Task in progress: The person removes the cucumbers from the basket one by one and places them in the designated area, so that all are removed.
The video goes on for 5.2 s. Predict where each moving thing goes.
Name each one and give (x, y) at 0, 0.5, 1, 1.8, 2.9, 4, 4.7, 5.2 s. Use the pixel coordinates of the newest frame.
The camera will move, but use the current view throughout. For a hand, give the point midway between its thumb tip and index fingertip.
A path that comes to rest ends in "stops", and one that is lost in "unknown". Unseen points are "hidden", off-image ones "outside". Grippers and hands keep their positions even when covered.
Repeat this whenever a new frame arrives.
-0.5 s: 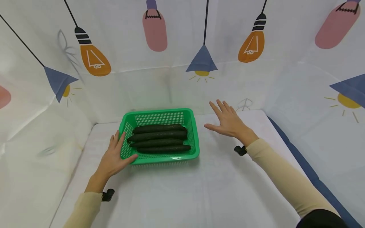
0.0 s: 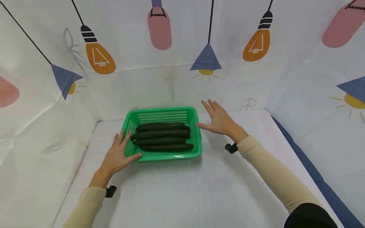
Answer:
right hand: (201, 113) (185, 114) (168, 116) (159, 123) (158, 134) (160, 136) (159, 135) (157, 131)

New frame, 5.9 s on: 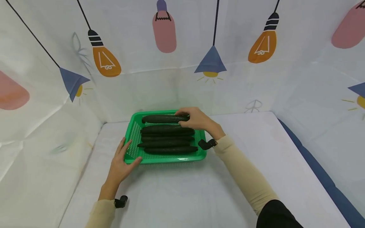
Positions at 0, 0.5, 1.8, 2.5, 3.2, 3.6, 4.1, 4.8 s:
dark green cucumber: (172, 119) (198, 119) (232, 122) stops
right hand: (177, 120) (205, 120) (237, 123) (235, 126) (232, 125) (232, 123) (233, 121) (214, 112)

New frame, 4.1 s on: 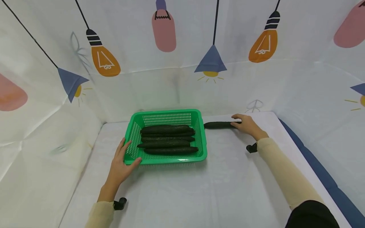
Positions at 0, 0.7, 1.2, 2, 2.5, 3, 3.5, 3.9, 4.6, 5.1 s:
dark green cucumber: (165, 129) (165, 129) (165, 129) (165, 129) (165, 129) (164, 129) (165, 130) (164, 129) (165, 127) (190, 118)
right hand: (233, 121) (214, 112) (191, 113) (165, 121) (163, 127) (164, 128) (165, 130) (164, 130) (169, 127) (195, 119)

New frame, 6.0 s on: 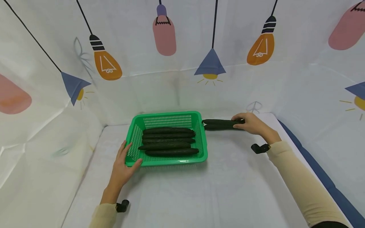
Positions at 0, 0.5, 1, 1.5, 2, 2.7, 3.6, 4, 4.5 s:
dark green cucumber: (230, 127) (230, 127) (230, 127) (230, 127) (231, 124) (229, 122) (228, 118) stops
dark green cucumber: (230, 123) (233, 127) (233, 131) (233, 131) (232, 131) (231, 128) (231, 125) stops
right hand: (235, 124) (238, 129) (237, 132) (236, 132) (236, 132) (235, 128) (235, 126) (234, 124) (234, 122)

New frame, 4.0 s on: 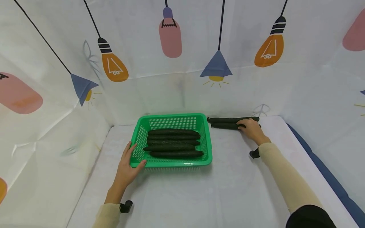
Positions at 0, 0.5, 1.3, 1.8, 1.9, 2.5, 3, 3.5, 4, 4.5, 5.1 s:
right hand: (240, 127) (240, 125) (224, 118) (198, 118) (193, 118) (174, 127) (168, 138) (169, 144) stops

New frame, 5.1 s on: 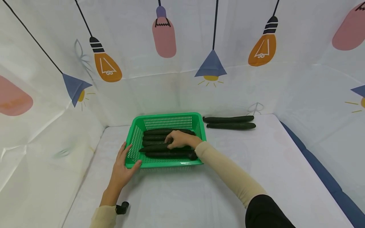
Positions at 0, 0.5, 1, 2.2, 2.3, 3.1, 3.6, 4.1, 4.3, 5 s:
dark green cucumber: (165, 148) (166, 147) (165, 139) (219, 113) (224, 114) (232, 129) stops
right hand: (165, 147) (165, 147) (167, 138) (223, 111) (228, 113) (238, 129) (237, 129) (236, 131) (236, 132) (235, 129)

